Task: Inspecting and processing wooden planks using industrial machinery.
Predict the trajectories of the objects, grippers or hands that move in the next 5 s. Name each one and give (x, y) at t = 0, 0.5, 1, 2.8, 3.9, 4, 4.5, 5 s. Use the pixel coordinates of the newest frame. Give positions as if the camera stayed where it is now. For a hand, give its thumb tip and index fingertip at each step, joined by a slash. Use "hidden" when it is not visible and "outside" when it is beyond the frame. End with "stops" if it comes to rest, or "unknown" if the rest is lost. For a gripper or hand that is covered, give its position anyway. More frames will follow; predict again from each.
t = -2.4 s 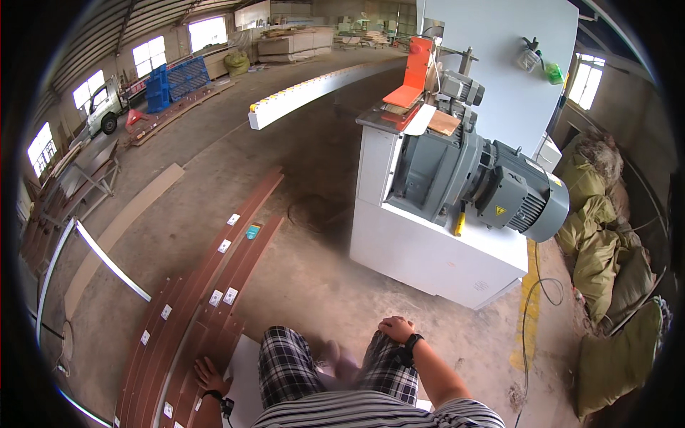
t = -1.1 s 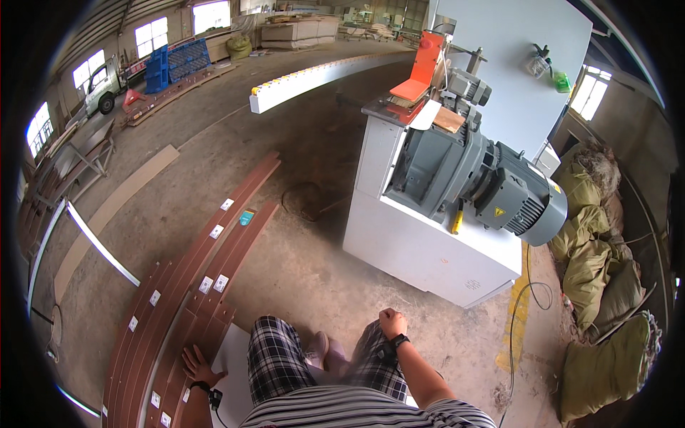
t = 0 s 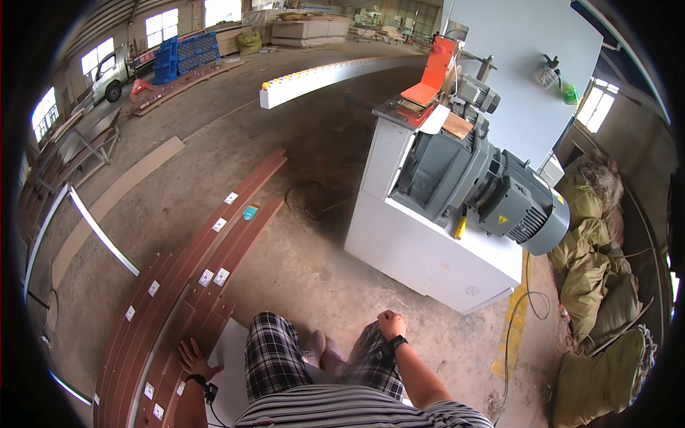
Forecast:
long reddish-brown wooden plank with drilled holes and white label: hidden hidden hidden hidden (421, 108) (421, 108) (414, 116) (398, 132)
right hand: (383, 315)/(381, 316) (382, 314)/(381, 316) (383, 313)/(380, 318) (382, 315)/(380, 316) (412, 197)/(409, 201) (427, 158)/(424, 161) (408, 132)/(398, 138) (381, 160)/(370, 166)

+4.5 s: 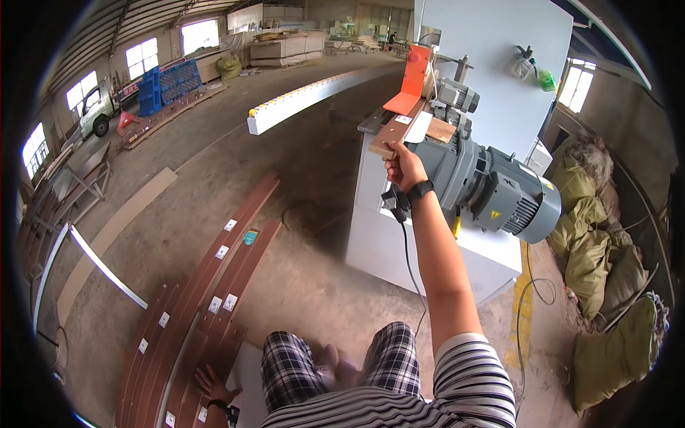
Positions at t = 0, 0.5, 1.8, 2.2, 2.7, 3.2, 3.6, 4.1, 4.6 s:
long reddish-brown wooden plank with drilled holes and white label: (397, 128) (383, 146) (348, 222) (324, 244) (317, 262) (298, 277) (282, 296) (267, 287) (190, 347)
right hand: (393, 144)/(384, 151) (370, 175)/(361, 182) (334, 225)/(348, 259) (316, 247)/(314, 285) (356, 239)/(330, 281) (368, 224)/(346, 258) (373, 221)/(349, 251) (380, 189)/(343, 206) (271, 222)/(262, 224)

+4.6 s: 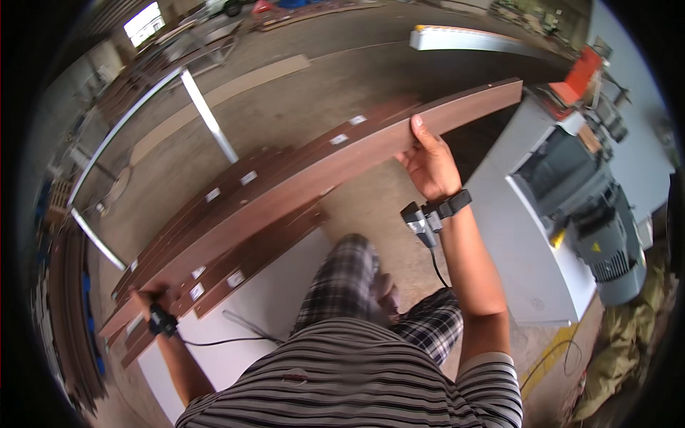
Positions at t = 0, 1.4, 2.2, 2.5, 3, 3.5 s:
long reddish-brown wooden plank with drilled holes and white label: (294, 184) (228, 239) (280, 213) stops
left hand: (130, 286)/(147, 285) (220, 273)/(229, 272) (214, 274)/(220, 282) (217, 265)/(220, 268) (220, 267)/(227, 275) (224, 267)/(225, 279)
right hand: (419, 120)/(405, 120) (436, 227)/(430, 231) (439, 282)/(442, 282) (446, 277)/(445, 277) (442, 287)/(444, 286) (445, 285)/(446, 286)

